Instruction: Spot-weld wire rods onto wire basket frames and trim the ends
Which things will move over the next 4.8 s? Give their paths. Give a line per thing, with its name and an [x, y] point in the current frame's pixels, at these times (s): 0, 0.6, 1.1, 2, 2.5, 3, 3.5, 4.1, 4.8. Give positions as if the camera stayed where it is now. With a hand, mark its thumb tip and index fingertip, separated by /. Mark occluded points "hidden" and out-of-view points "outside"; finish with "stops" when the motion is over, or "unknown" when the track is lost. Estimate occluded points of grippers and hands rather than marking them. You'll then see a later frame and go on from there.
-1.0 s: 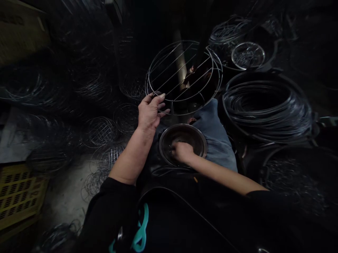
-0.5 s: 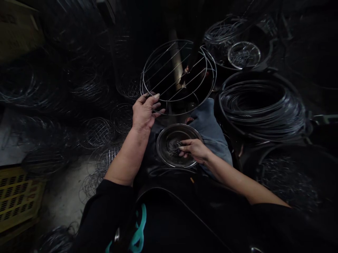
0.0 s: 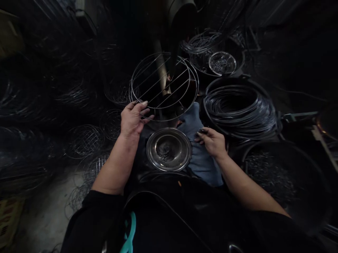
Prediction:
round wire basket frame: [164, 86] [166, 85] [164, 85] [155, 83] [156, 75] [156, 71] [157, 66] [157, 67] [157, 71]
left hand: [147, 102]/[141, 103] [149, 102]/[142, 105] [147, 102]/[140, 106] [140, 93]/[135, 98] [141, 89]/[136, 94] [141, 84]/[135, 88] [140, 77]/[135, 81] [140, 76]/[135, 81] [136, 67]/[125, 65]
right hand: [198, 132]/[200, 129] [198, 129]/[199, 129] [196, 130]/[201, 131] [165, 101]/[166, 101] [165, 94]/[165, 97] [169, 94]/[170, 96] [167, 87]/[169, 91] [167, 86]/[169, 88] [188, 119]/[190, 117]

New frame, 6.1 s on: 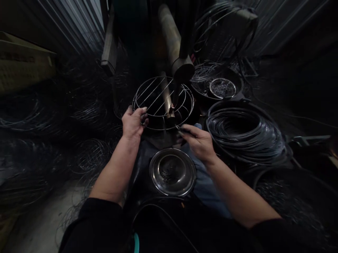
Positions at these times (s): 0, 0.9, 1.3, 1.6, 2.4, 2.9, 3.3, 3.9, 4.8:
round wire basket frame: [163, 103] [165, 103] [165, 102] [166, 99] [164, 96] [165, 98] [165, 99] [163, 101] [159, 103]
left hand: [146, 108]/[136, 102] [148, 110]/[136, 104] [151, 109]/[138, 103] [152, 107]/[142, 103] [149, 103]/[137, 96] [150, 102]/[138, 98] [151, 102]/[141, 98] [142, 103]/[133, 100] [140, 107]/[129, 101]
right hand: [181, 133]/[180, 129] [169, 169]/[166, 167] [173, 121]/[172, 122] [174, 118]/[173, 118] [172, 115]/[173, 115] [173, 117]/[172, 115] [173, 116]/[171, 115] [162, 177]/[161, 177] [170, 174]/[171, 172]

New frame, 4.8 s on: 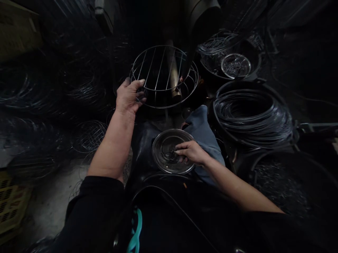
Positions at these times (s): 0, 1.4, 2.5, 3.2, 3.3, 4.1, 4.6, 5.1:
round wire basket frame: [164, 76] [170, 78] [169, 69] [169, 66] [170, 66] [171, 66] [172, 68] [172, 70]
left hand: [143, 79]/[130, 74] [153, 85]/[143, 87] [154, 78]/[143, 79] [153, 74]/[142, 78] [154, 74]/[142, 79] [154, 74]/[141, 76] [155, 75]/[143, 77] [149, 66]/[142, 72]
right hand: [173, 153]/[173, 151] [188, 116]/[186, 114] [181, 92]/[179, 91] [180, 89]/[179, 90] [180, 89]/[179, 90] [181, 88]/[179, 90] [181, 86]/[178, 90] [168, 154]/[166, 154]

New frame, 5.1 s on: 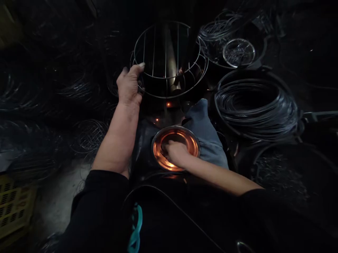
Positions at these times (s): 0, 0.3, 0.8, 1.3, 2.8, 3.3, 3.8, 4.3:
left hand: [143, 57]/[136, 65] [143, 59]/[133, 61] [144, 67]/[130, 67] [150, 70]/[138, 73] [152, 70]/[139, 70] [149, 69]/[139, 72] stops
right hand: [168, 153]/[167, 152] [170, 155]/[169, 156] [180, 82]/[175, 85] [178, 87]/[176, 84] [181, 86]/[181, 87] [181, 83]/[180, 85] [181, 82]/[180, 84] [181, 79]/[180, 81]

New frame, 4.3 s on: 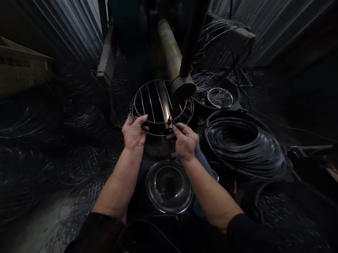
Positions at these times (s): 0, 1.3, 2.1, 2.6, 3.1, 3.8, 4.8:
round wire basket frame: [162, 108] [164, 111] [164, 112] [168, 108] [159, 115] [159, 115] [159, 121]
left hand: [148, 115]/[138, 117] [148, 115]/[138, 117] [149, 115]/[139, 118] [132, 100]/[134, 104] [142, 119]/[134, 121] [140, 119]/[132, 120] [144, 127]/[136, 126]
right hand: [173, 125]/[172, 125] [178, 131]/[174, 126] [175, 131]/[172, 128] [164, 188]/[162, 187] [166, 189]/[163, 187] [194, 165]/[196, 161] [177, 146]/[177, 139]

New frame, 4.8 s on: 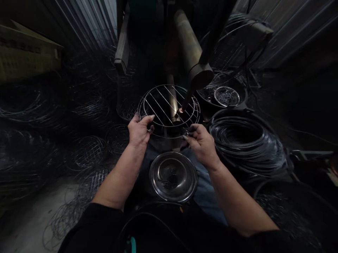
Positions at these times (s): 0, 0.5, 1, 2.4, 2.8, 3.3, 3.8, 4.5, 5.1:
round wire basket frame: [169, 111] [168, 105] [172, 103] [173, 99] [174, 98] [174, 99] [174, 100] [172, 102] [168, 102]
left hand: [155, 116]/[146, 115] [156, 112]/[146, 113] [157, 110]/[147, 110] [158, 103]/[147, 104] [158, 103]/[147, 103] [158, 103]/[148, 104] [159, 103]/[149, 104] [155, 103]/[146, 102] [155, 106]/[145, 103]
right hand: [185, 137]/[185, 130] [181, 124]/[178, 121] [184, 126]/[182, 125] [183, 125]/[181, 124] [184, 125]/[182, 122] [185, 123]/[182, 121] [185, 123]/[181, 122] [181, 128]/[187, 128] [175, 123]/[173, 122]

